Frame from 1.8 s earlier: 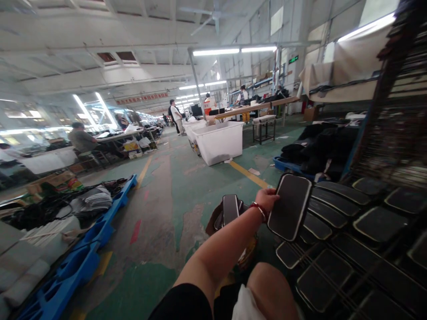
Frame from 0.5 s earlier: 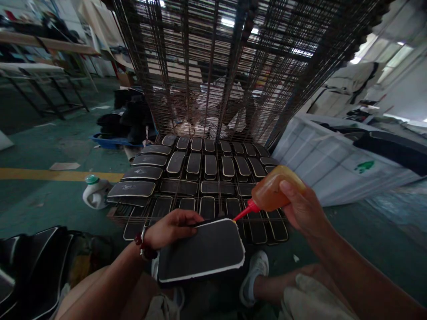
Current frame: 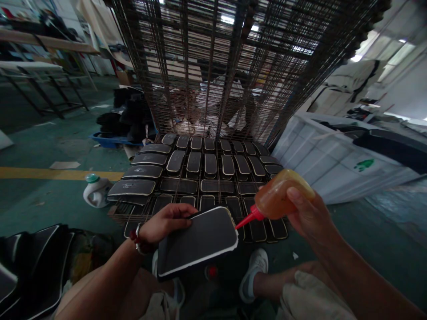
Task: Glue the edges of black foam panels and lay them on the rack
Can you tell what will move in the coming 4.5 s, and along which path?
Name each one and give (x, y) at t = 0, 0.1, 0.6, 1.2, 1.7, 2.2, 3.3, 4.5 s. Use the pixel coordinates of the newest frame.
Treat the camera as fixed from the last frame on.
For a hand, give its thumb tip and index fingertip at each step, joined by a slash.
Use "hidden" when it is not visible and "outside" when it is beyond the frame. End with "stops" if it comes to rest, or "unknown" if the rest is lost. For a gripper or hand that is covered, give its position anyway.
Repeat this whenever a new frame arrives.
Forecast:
black foam panel with white edge: (198, 241) (197, 239) (198, 233) (196, 233) (195, 232) (191, 229) (196, 196) (196, 191)
glue squeeze bottle with red nozzle: (280, 196) (282, 198) (286, 189) (274, 194) (263, 210) (253, 228) (264, 215) (246, 222)
left hand: (196, 225)/(200, 219) (195, 224)/(199, 217) (194, 216)/(193, 209) (194, 213)/(191, 207) (193, 211)/(190, 204) (189, 208)/(186, 203) (181, 193)/(179, 185) (182, 189)/(175, 183)

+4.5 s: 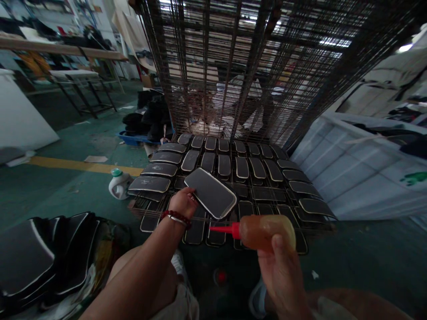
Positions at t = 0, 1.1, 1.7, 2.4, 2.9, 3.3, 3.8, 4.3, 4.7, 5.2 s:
black foam panel with white edge: (210, 193) (250, 219) (249, 242) (238, 252) (240, 268) (238, 265) (237, 263) (233, 262) (230, 256) (225, 245)
glue squeeze bottle with red nozzle: (264, 233) hidden (300, 278) (291, 259) (342, 223) (340, 229) (335, 231) (319, 247) (310, 263) (305, 288)
left hand: (196, 189)/(190, 184) (242, 233)/(235, 231) (233, 257)/(229, 250) (232, 254)/(232, 238) (229, 267)/(232, 253) (231, 265)/(234, 248) (230, 263)/(236, 245) (228, 258)/(235, 240) (225, 251)/(227, 235) (220, 238)/(221, 226)

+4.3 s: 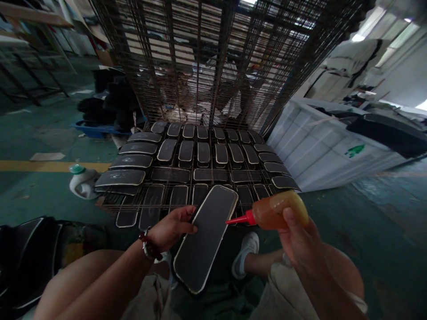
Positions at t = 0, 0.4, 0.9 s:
black foam panel with white edge: (206, 237) (204, 233) (199, 224)
glue squeeze bottle with red nozzle: (278, 212) (270, 225) (265, 246)
left hand: (201, 235)/(208, 219) (198, 229)/(201, 215) (194, 219)/(196, 208)
right hand: (284, 208)/(284, 201) (276, 223)/(275, 212) (270, 251)/(268, 221)

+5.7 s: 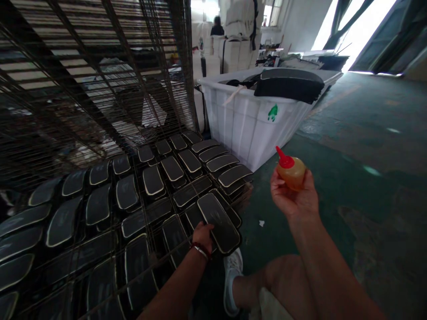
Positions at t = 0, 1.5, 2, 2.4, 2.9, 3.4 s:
black foam panel with white edge: (218, 221) (190, 185) stops
left hand: (214, 226)/(210, 221) (192, 183)/(193, 185) unknown
right hand: (307, 169)/(290, 163) (296, 169)/(284, 162) (296, 171)/(285, 162) (295, 170)/(285, 161) (291, 169)/(280, 161) unknown

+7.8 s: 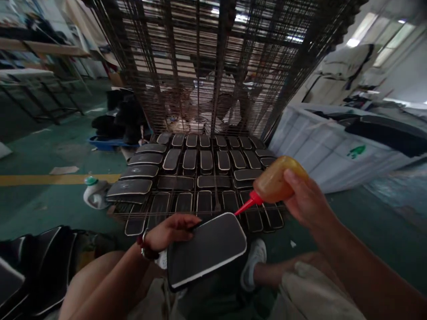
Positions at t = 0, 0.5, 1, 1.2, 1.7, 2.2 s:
glue squeeze bottle with red nozzle: (277, 181) (272, 187) (271, 189) (274, 191) (282, 196) (277, 186)
black foam panel with white edge: (206, 250) (205, 254) (204, 252) (203, 248) (202, 241) (200, 231)
left hand: (196, 239)/(207, 230) (195, 242)/(206, 234) (195, 240)/(205, 232) (193, 237)/(203, 228) (192, 229)/(199, 221) (193, 221)/(194, 213)
right hand: (283, 169)/(279, 166) (276, 178)/(273, 172) (275, 181)/(273, 174) (278, 184)/(274, 176) (288, 189)/(284, 184) (285, 178)/(284, 176)

